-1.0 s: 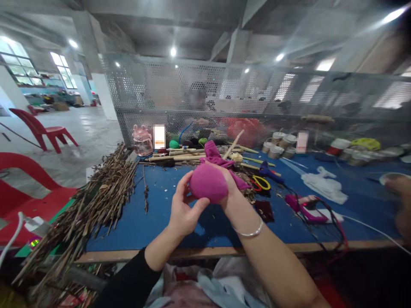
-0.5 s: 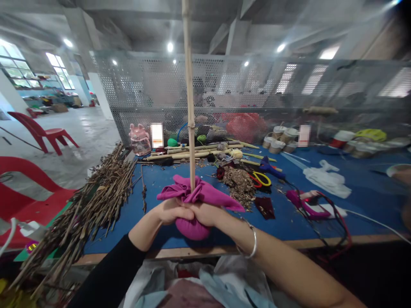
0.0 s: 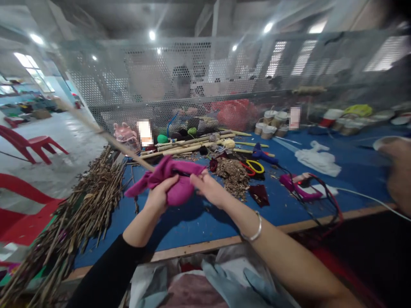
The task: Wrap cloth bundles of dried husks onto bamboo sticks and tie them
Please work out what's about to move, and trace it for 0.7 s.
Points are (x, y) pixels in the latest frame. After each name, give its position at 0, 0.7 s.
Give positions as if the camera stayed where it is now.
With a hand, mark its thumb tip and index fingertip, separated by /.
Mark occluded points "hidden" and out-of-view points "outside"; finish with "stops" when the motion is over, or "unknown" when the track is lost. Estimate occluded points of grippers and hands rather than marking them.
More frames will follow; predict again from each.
left hand: (183, 177)/(182, 174) (172, 173)/(175, 173)
right hand: (183, 179)/(181, 181) (234, 198)/(228, 212)

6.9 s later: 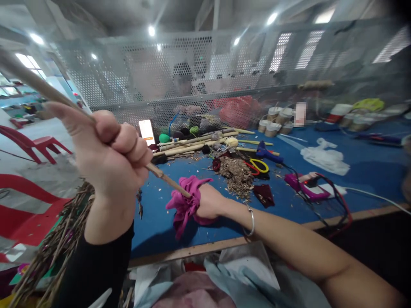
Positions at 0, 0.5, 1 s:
magenta cloth bundle on a bamboo stick: (191, 203) (206, 181) (203, 185)
left hand: (52, 108)/(107, 142) (185, 150)/(185, 118) (203, 220)/(196, 176)

